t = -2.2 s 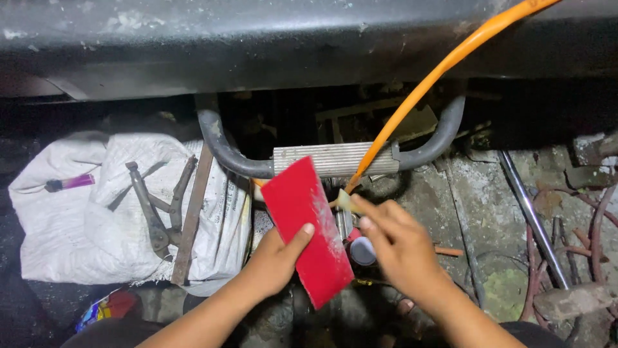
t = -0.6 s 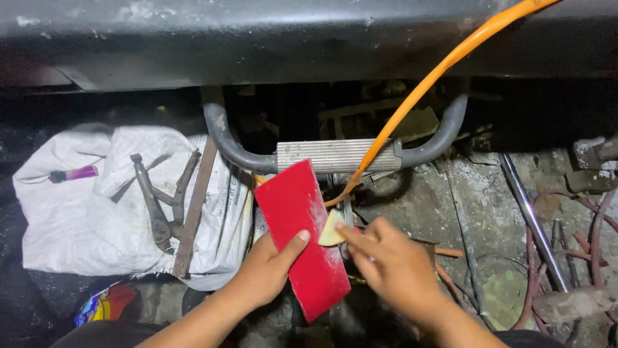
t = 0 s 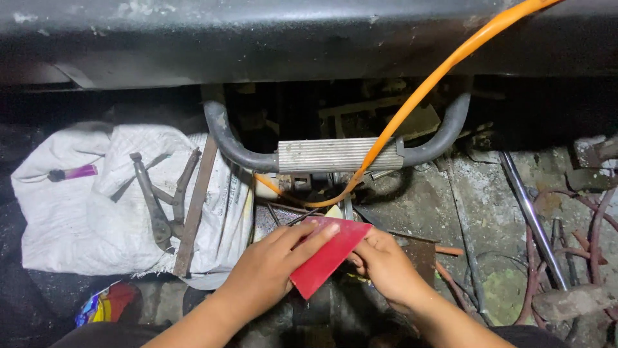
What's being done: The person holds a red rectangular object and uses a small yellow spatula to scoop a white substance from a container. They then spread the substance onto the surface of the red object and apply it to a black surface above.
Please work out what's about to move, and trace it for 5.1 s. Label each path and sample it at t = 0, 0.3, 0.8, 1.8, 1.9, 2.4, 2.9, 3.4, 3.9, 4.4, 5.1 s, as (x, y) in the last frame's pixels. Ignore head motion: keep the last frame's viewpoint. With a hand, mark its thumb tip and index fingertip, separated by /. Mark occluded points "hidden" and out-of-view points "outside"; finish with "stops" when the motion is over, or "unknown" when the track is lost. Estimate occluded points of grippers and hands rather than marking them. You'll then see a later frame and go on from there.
red rectangular plastic sheet: (319, 249) (311, 230) (299, 232) (313, 233) (310, 235) (315, 234) (303, 220) (280, 203) (309, 236) (292, 208) (311, 235)
small yellow spatula: (335, 214) (367, 218) (335, 232) (361, 217) (390, 202) (365, 226) (360, 222) (338, 225) (338, 228) (354, 222) (345, 234)
left hand: (308, 269)/(330, 228) (275, 244)/(324, 211) (302, 231)/(314, 239) (288, 254)/(322, 213) (283, 242)/(325, 217) (283, 216)/(301, 198) (292, 216)/(310, 234) (276, 206)/(296, 218) (310, 238)/(318, 258) (290, 216)/(307, 229) (314, 247)/(323, 259)
right hand: (345, 236)/(338, 244) (379, 231)/(361, 218) (353, 253)/(337, 228) (376, 234)/(362, 216) (401, 222)/(387, 204) (353, 251)/(344, 235) (356, 230)/(350, 208) (354, 246)/(338, 224) (351, 249)/(337, 225) (361, 231)/(355, 237) (353, 241)/(348, 251)

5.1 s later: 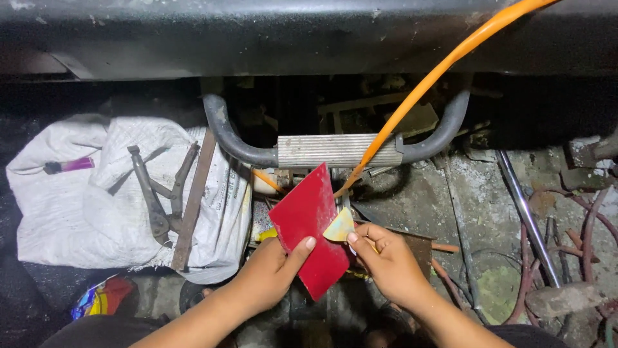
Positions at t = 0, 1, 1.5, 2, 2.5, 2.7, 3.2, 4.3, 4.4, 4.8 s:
red rectangular plastic sheet: (310, 230) (320, 234) (274, 189) (312, 228) (287, 213) (259, 187) (323, 238) (240, 178) (243, 177) (318, 225)
small yellow spatula: (344, 229) (371, 195) (340, 229) (361, 215) (320, 229) (332, 228) (345, 244) (343, 212) (353, 206) (338, 226)
left hand: (312, 241)/(321, 254) (323, 242)/(308, 268) (279, 211)/(286, 201) (289, 248)/(314, 210) (288, 218)/(304, 226) (261, 205)/(273, 217) (305, 249)/(329, 215) (235, 185)/(259, 187) (246, 194)/(265, 218) (301, 257)/(330, 201)
right hand: (351, 236)/(347, 246) (379, 207)/(368, 207) (357, 242)/(341, 222) (377, 229)/(354, 214) (334, 250)/(320, 227) (347, 243)/(334, 224) (341, 231)/(335, 241) (359, 235)/(348, 215) (364, 219)/(361, 201) (352, 234)/(334, 227)

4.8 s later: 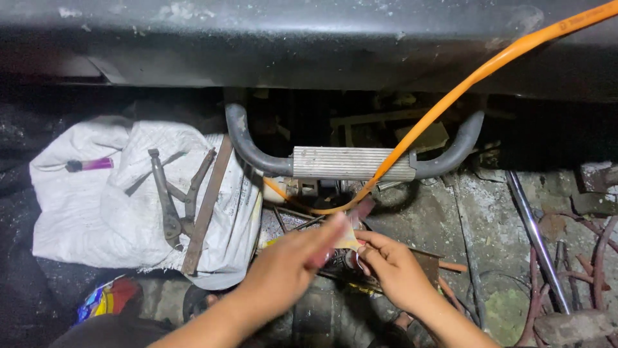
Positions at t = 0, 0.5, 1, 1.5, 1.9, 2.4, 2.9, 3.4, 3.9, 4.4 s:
red rectangular plastic sheet: (333, 237) (320, 242) (294, 199) (311, 222) (322, 237) (289, 199) (320, 247) (311, 234) (318, 223) (320, 254)
small yellow spatula: (351, 239) (387, 207) (360, 231) (359, 227) (368, 217) (352, 236) (356, 235) (353, 249) (353, 240) (364, 219)
left hand: (314, 267)/(346, 213) (324, 240)/(323, 257) (301, 222)/(271, 251) (318, 242)/(297, 276) (325, 248)/(315, 273) (292, 211)/(304, 216) (320, 237)/(329, 233) (308, 225)/(316, 235) (326, 243)/(327, 242) (324, 251)/(322, 253)
right hand: (364, 247)/(346, 239) (404, 237)/(396, 204) (382, 254)/(367, 228) (375, 238)/(361, 233) (384, 235)/(377, 218) (371, 254)/(359, 233) (365, 240)/(384, 262) (364, 255)/(363, 253) (362, 251)/(351, 250) (382, 235)/(369, 214)

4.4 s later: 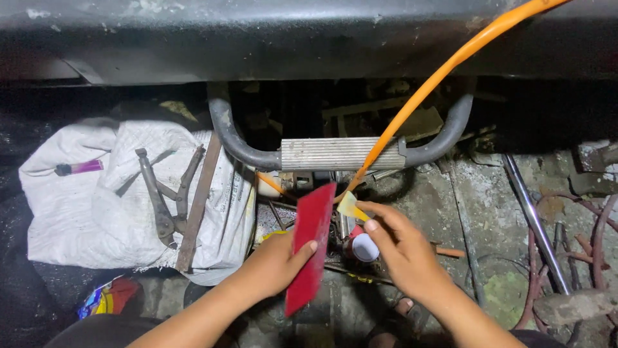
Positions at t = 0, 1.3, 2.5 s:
red rectangular plastic sheet: (311, 246) (302, 239) (315, 260)
small yellow spatula: (352, 209) (361, 208) (368, 237)
left hand: (314, 243)/(313, 245) (306, 241)/(307, 241) (315, 261)/(324, 266)
right hand: (370, 224)/(358, 204) (373, 222)/(362, 204) (361, 255)/(361, 235)

